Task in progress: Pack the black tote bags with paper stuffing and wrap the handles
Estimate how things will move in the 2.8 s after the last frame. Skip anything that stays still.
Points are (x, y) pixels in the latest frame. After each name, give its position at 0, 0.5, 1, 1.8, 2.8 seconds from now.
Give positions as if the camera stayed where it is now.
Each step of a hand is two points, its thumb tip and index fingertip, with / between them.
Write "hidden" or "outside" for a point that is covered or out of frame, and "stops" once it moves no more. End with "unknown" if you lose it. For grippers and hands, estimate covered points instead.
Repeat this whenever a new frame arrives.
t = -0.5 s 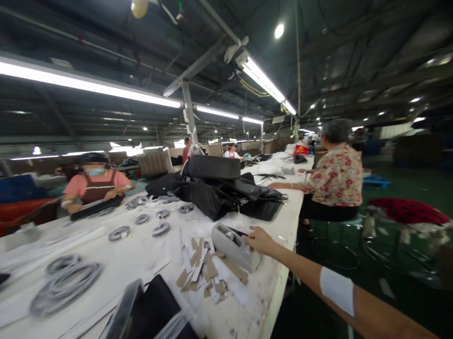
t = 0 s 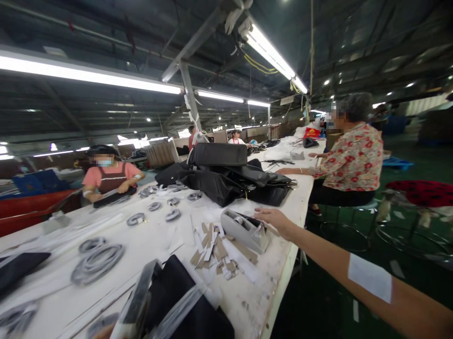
coiled plastic-wrapped strap: hidden (135, 308) (140, 302) (144, 302) (145, 301)
piece of clear tape: hidden (263, 231) (238, 257) (126, 331) hidden
right hand: (253, 215)/(253, 218) (262, 234)/(264, 237) (240, 257)/(240, 259) (126, 332)/outside (138, 331)/(132, 332)

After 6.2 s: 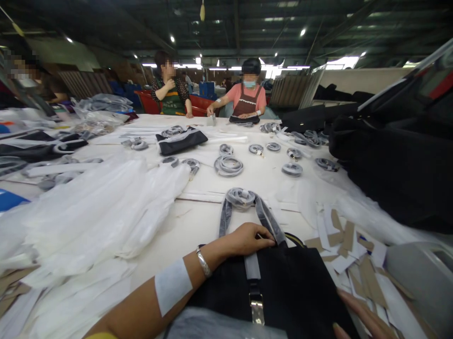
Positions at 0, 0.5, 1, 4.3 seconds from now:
black tote bag: (273, 292) (273, 294) (265, 323) outside
left hand: (274, 243)/(277, 244) (272, 246)/(268, 252) (215, 261)/(217, 236) outside

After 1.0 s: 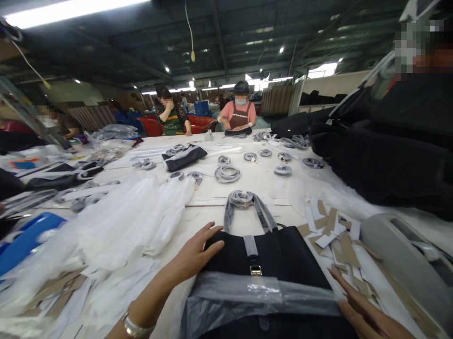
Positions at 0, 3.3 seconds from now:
black tote bag: (262, 281) (247, 312)
left hand: (221, 242)/(222, 226) outside/(245, 327)
right hand: (338, 301)/(331, 270) (233, 296)/(221, 274)

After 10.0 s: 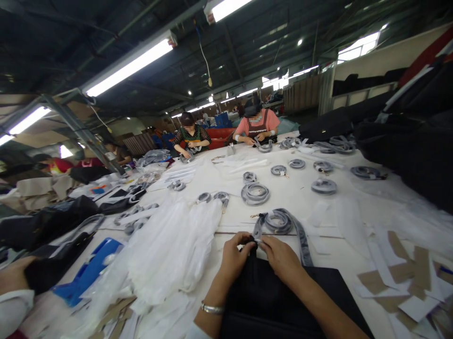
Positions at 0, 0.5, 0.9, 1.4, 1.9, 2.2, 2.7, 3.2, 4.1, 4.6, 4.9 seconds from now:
black tote bag: (283, 303) (284, 302) (282, 305) (280, 305) (269, 288) (254, 279) (252, 279) (252, 277) (280, 304) (294, 289) (288, 315)
left hand: (253, 243)/(253, 239) (253, 242)/(253, 239) (256, 246)/(256, 241) (254, 246)/(252, 245) (253, 247)/(254, 247) (253, 247)/(254, 244) (253, 251)/(255, 244) (256, 253)/(252, 243) (251, 248)/(250, 244) (253, 254)/(254, 253) (250, 248)/(248, 248)

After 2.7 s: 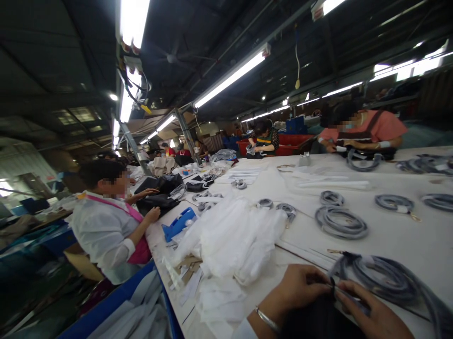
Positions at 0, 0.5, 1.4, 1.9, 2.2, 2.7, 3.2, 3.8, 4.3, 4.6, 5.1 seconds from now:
black tote bag: (324, 324) (327, 323) outside outside outside outside outside outside outside outside outside
small gray protective sleeve: hidden hidden hidden hidden hidden (323, 283) (327, 287) (326, 287) (329, 290) (328, 285) (323, 283)
left hand: (333, 292)/(336, 284) (342, 296)/(332, 281) (331, 286)/(328, 281) (332, 295)/(332, 295) (330, 286)/(325, 284) (326, 286)/(326, 282) (325, 285)/(323, 284) (329, 291)/(330, 287) (326, 289)/(324, 289) (324, 280)/(319, 282) (325, 281)/(321, 284)
right hand: (337, 289)/(335, 285) (338, 286)/(337, 282) (340, 281)/(334, 281) (348, 293)/(345, 292) (349, 284)/(348, 285) (338, 296)/(332, 295) (339, 293)/(339, 294) (339, 287)/(332, 283) (346, 287)/(343, 293) (349, 286)/(346, 290) (336, 292)/(331, 290)

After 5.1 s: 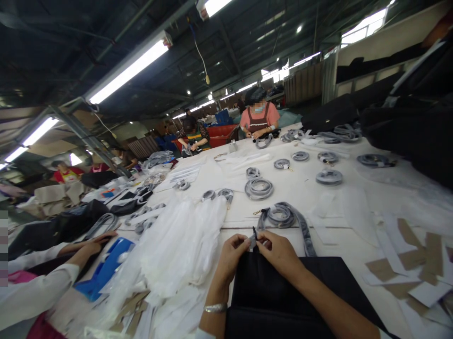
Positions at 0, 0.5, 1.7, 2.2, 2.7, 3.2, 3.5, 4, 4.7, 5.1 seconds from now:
black tote bag: (287, 299) (300, 309) (300, 309) (300, 309) (300, 309) (308, 299) (302, 299) stops
small gray protective sleeve: (251, 242) (238, 231) (264, 217) (343, 230) (322, 242) (300, 241) (286, 236) (286, 227) (357, 206) (340, 227)
left hand: (251, 240)/(251, 243) (234, 234)/(235, 237) (271, 215)/(264, 205) (304, 237)/(301, 237) (311, 236)/(312, 237) (300, 245)/(300, 241) (292, 235)/(290, 234) (296, 230)/(295, 233) (293, 224)/(293, 224) (311, 238)/(314, 230)
right hand: (259, 243)/(257, 243) (265, 232)/(262, 228) (275, 226)/(267, 210) (360, 239)/(345, 231) (325, 242)/(323, 248) (321, 245)/(312, 241) (330, 243)/(319, 240) (309, 235)/(304, 233) (328, 203)/(326, 203) (320, 228)/(322, 235)

